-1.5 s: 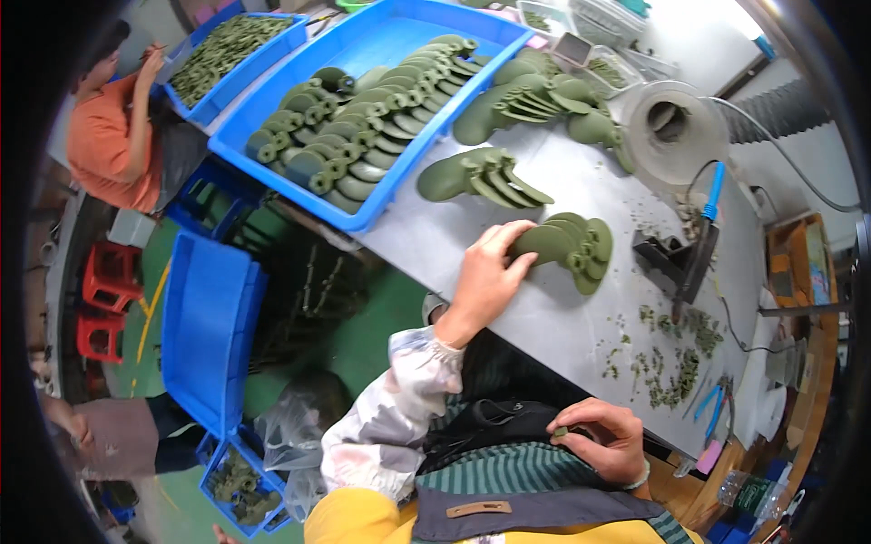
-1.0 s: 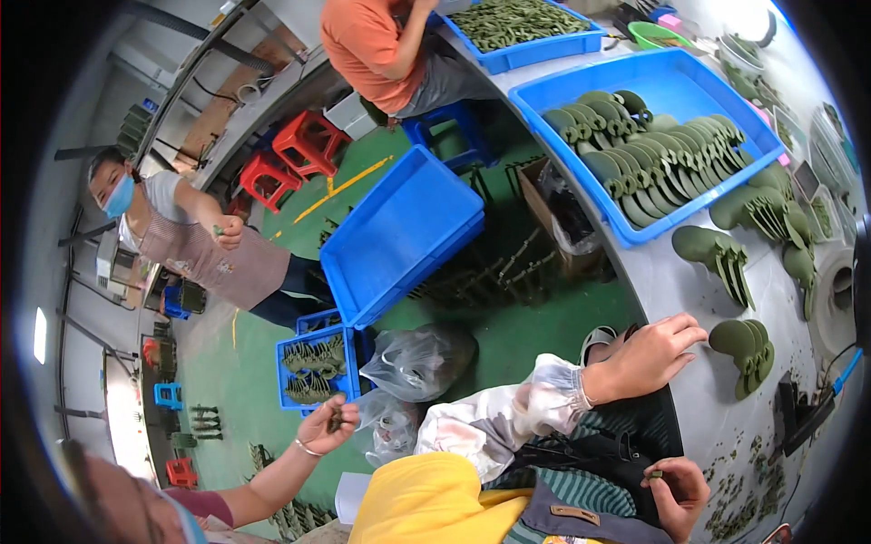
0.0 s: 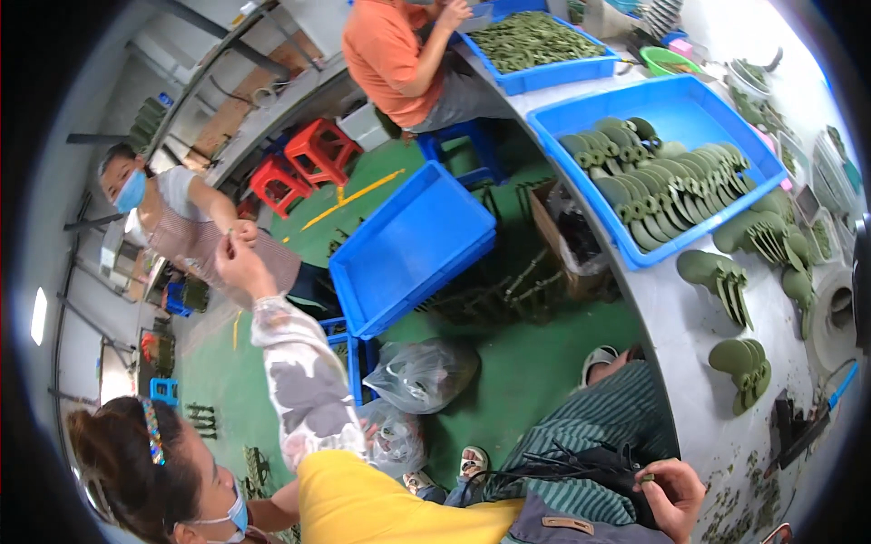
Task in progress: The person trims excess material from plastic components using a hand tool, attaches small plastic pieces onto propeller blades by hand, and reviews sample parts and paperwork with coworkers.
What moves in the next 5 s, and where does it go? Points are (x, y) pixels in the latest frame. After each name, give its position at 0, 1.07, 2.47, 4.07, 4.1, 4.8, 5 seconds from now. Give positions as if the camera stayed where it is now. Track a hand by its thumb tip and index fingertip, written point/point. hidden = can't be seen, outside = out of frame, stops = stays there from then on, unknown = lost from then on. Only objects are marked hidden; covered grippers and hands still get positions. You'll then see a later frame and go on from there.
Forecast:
small bright green sample part: (230, 234) (537, 263) (539, 275) hidden hidden hidden (358, 326)
left hand: (231, 233)/(227, 237) (525, 275)/(519, 262) (530, 288)/(524, 274) (424, 398)/(417, 393) (425, 398)/(416, 392) (391, 374)/(390, 377) (357, 331)/(354, 326)

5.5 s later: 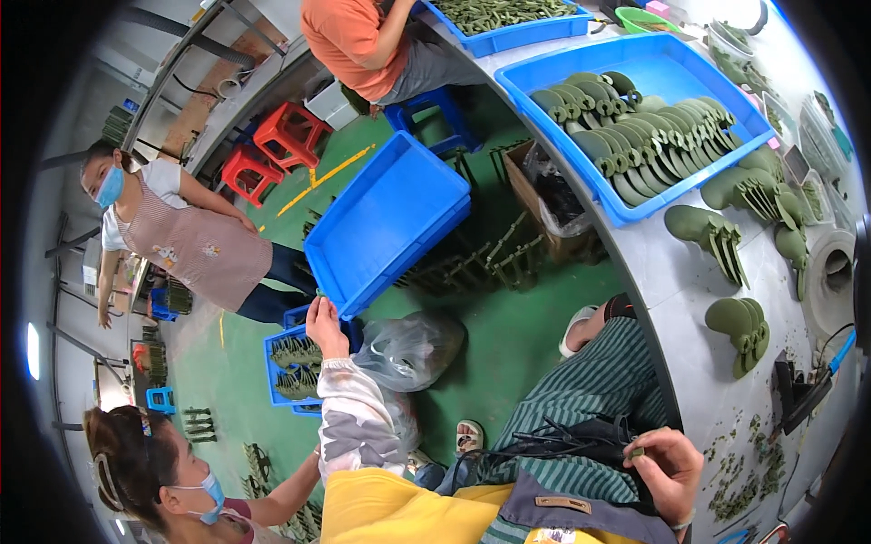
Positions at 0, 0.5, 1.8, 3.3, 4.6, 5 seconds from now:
small bright green sample part: (320, 294) (291, 338) hidden hidden hidden hidden
left hand: (322, 299)/(319, 295) (292, 339)/(289, 338) (241, 318)/(238, 325) (242, 432)/(209, 321) (509, 443)/(510, 441) (497, 444)/(501, 445)
right hand: (636, 456)/(638, 438) (482, 314)/(480, 313) (508, 297)/(509, 302) (512, 297)/(511, 299) stops

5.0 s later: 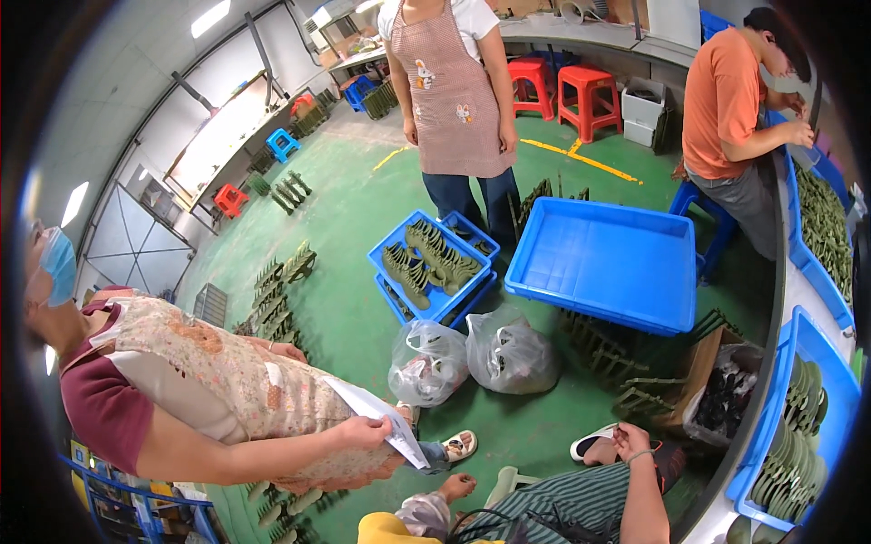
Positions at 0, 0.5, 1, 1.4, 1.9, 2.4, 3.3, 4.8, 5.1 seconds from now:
left hand: (475, 481)/(475, 483) (472, 520)/(476, 505) (465, 528)/(472, 504) (472, 522)/(475, 512) (473, 526)/(483, 510) (471, 534)/(486, 512) (473, 533)/(487, 512) (472, 530)/(481, 513) (476, 524)/(484, 513)

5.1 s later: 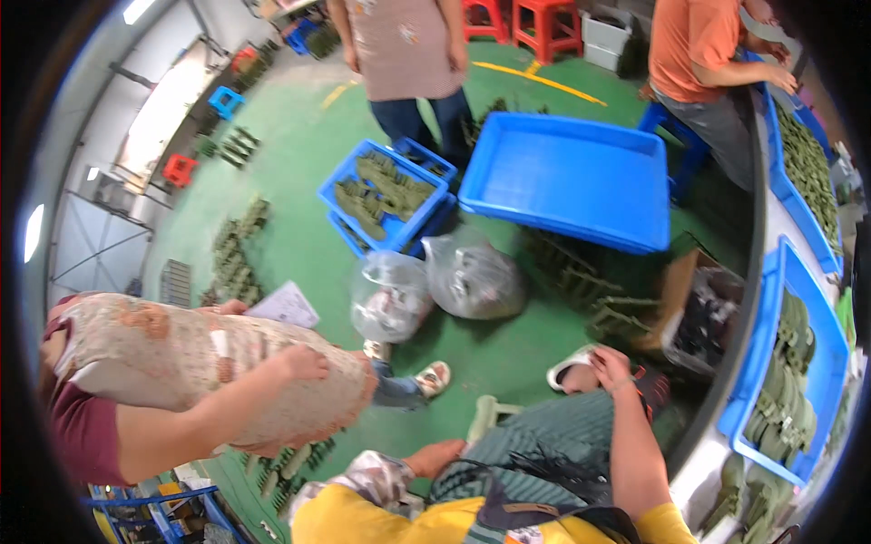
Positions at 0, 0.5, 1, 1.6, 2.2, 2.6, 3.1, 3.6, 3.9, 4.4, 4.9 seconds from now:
left hand: (460, 463)/(467, 450) (457, 469)/(468, 446) (461, 467)/(467, 446) (434, 438)/(430, 434) (451, 414)/(451, 410) (418, 448)/(416, 445) (439, 406)/(437, 400) (447, 414)/(444, 404) (422, 453)/(419, 450) (452, 421)/(450, 418) (446, 432)/(444, 433)
right hand: (597, 349)/(596, 346) (592, 350)/(590, 352) (585, 351)/(586, 352) (593, 351)/(588, 353) (586, 370)/(584, 368) (539, 364)/(535, 360) (508, 365)/(507, 365) (469, 350)/(468, 353) (463, 358)/(464, 358) (485, 354)/(488, 355) (491, 352)/(491, 353)

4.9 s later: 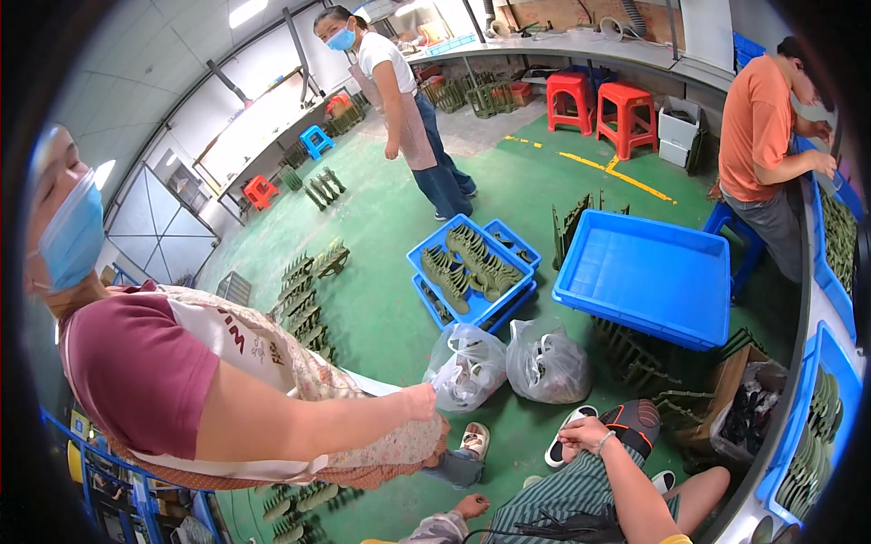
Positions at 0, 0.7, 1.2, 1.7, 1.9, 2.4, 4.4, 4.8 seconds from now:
left hand: (491, 503)/(488, 504) (499, 496)/(498, 495) (501, 497)/(499, 497) (504, 496)/(502, 495) (504, 496)/(502, 496) (392, 230)/(353, 219) outside outside
right hand: (560, 432)/(559, 433) (563, 430)/(562, 431) (567, 425)/(564, 425) (566, 429)/(565, 430) (568, 428)/(566, 429) (576, 425)/(573, 424) outside unknown

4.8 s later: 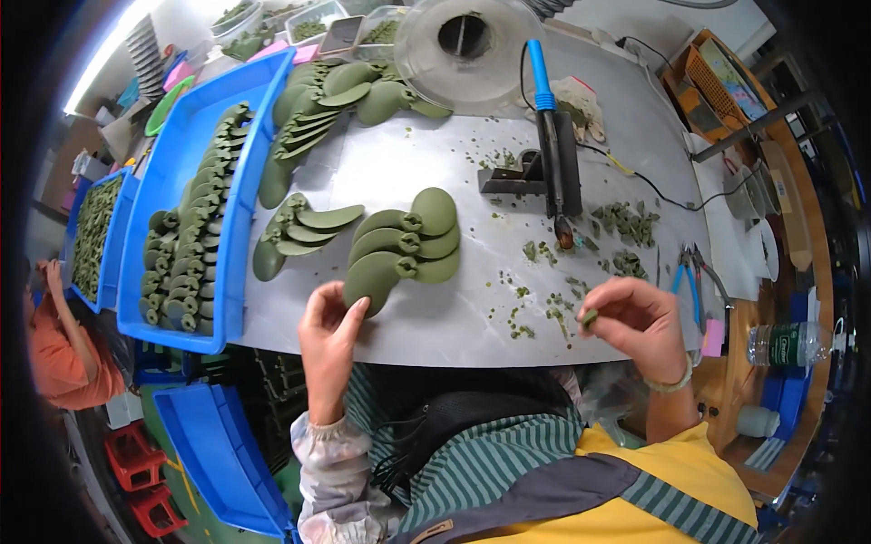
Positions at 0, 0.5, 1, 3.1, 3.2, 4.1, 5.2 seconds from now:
green two-blade propeller: (401, 267) (497, 288) (516, 272) (521, 266) (493, 265) (287, 263) (238, 344)
small olive-green plastic piece: (588, 318) (579, 248) (565, 239) hidden (539, 268) hidden hidden
left hand: (364, 304)/(351, 289) (435, 314)/(432, 290) (468, 305)/(468, 286) (484, 301)/(482, 287) unknown
right hand: (592, 327)/(587, 307) (589, 258)/(590, 244) (577, 248)/(580, 235) unknown

